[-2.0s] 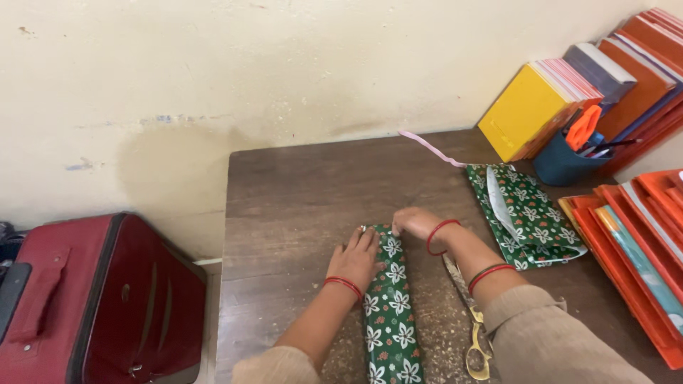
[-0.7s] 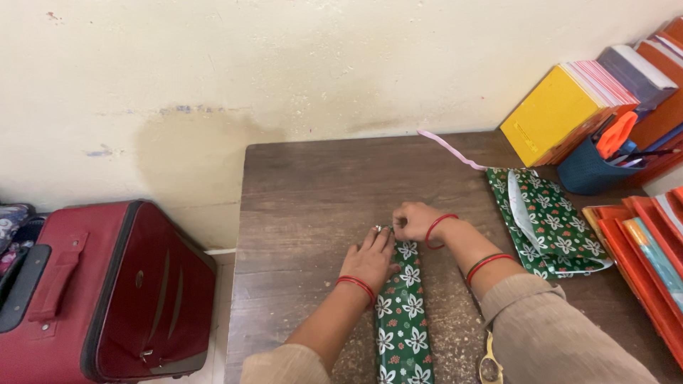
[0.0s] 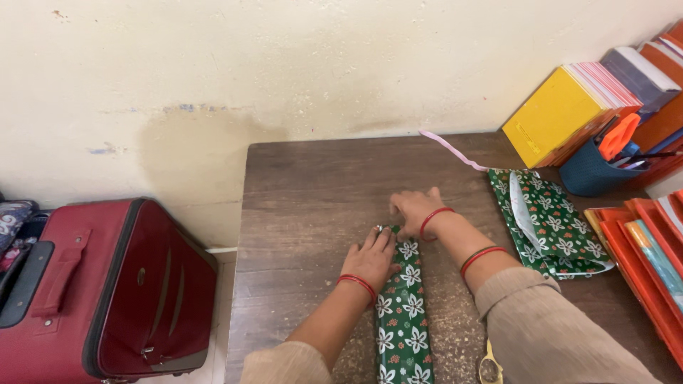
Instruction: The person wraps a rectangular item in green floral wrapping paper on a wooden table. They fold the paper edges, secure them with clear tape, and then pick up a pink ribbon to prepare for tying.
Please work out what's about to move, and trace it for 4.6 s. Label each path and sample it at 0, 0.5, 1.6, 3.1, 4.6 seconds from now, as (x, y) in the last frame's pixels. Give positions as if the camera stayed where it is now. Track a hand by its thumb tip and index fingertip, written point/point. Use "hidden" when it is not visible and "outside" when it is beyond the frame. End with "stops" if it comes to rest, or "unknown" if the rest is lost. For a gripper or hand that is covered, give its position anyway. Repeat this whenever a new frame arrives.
long gift wrapped in green floral paper: (402, 315) (404, 313) (401, 310) (372, 273) (352, 244)
left hand: (399, 270)/(392, 235) (400, 271)/(393, 236) (391, 277)/(376, 258) (343, 230)/(345, 224) (306, 202)/(318, 216)
right hand: (401, 241)/(397, 213) (402, 233)/(405, 209) (408, 276)/(416, 267) (385, 289)/(385, 268) (398, 287)/(394, 261)

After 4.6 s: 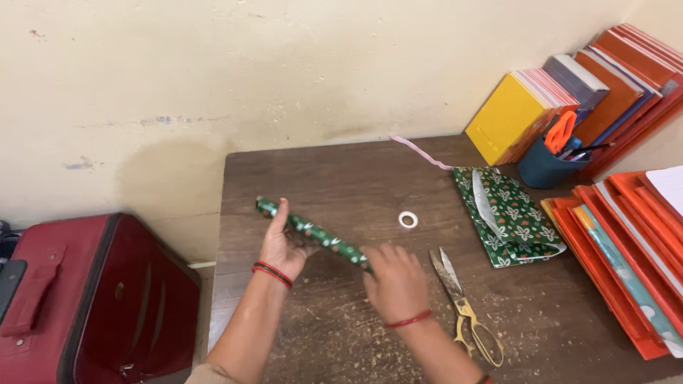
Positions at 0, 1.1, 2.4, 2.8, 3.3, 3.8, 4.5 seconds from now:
long gift wrapped in green floral paper: (326, 239) (329, 249) (350, 251) stops
small roll of clear tape: (408, 220) (408, 220) (408, 220) (408, 218) (398, 195) (410, 187) (409, 187)
left hand: (283, 204)/(296, 218) (300, 252)/(296, 251) (293, 261)/(279, 235) (369, 230)/(364, 215) (390, 197)/(385, 199) (389, 201)/(388, 202) (396, 188)/(399, 190)
right hand: (370, 277)/(365, 252) (375, 292)/(374, 234) (410, 250)/(423, 230) (400, 226)/(413, 211) (394, 207)/(403, 187) (402, 199)/(415, 186) (425, 170)/(424, 160)

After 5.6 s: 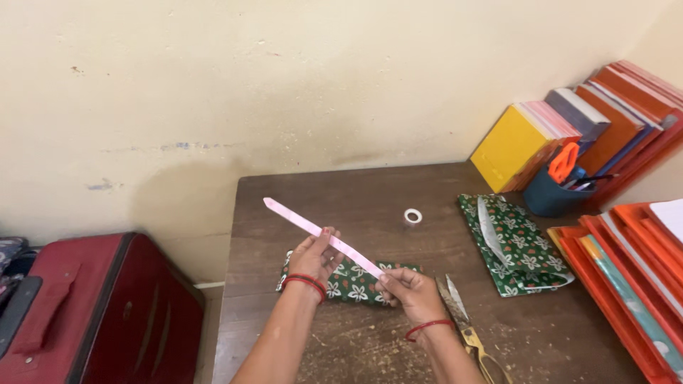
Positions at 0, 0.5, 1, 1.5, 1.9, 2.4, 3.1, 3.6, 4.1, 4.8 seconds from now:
pink ribbon: (327, 238) (338, 264) (349, 253) (348, 259) (348, 257) (341, 254) (348, 264) (351, 257) (353, 261) (357, 267)
left hand: (326, 232)/(329, 232) (319, 248)/(321, 251) (351, 251)/(352, 252) (353, 259)/(353, 257) (337, 254)/(342, 244) (348, 258)/(347, 251) (359, 278)/(359, 270) (358, 311)/(368, 297) (368, 309)/(368, 303) (364, 307)/(360, 303)
right hand: (384, 278)/(379, 277) (397, 296)/(396, 297) (372, 280)/(369, 283) (374, 291)/(377, 279) (383, 292)/(379, 289) (381, 304)/(379, 287) (388, 291)/(376, 284) (378, 302)/(378, 280) (382, 297)/(372, 299) (373, 305)/(371, 288)

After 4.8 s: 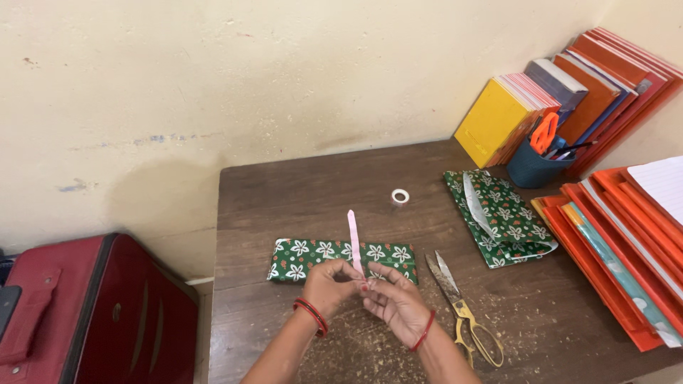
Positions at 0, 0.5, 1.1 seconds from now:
pink ribbon: (355, 245) (374, 246) (373, 241)
left hand: (364, 285)/(359, 281) (355, 265)/(359, 269) (367, 271)/(370, 272)
right hand: (373, 282)/(370, 266) (372, 289)/(377, 269) (375, 284)/(373, 287)

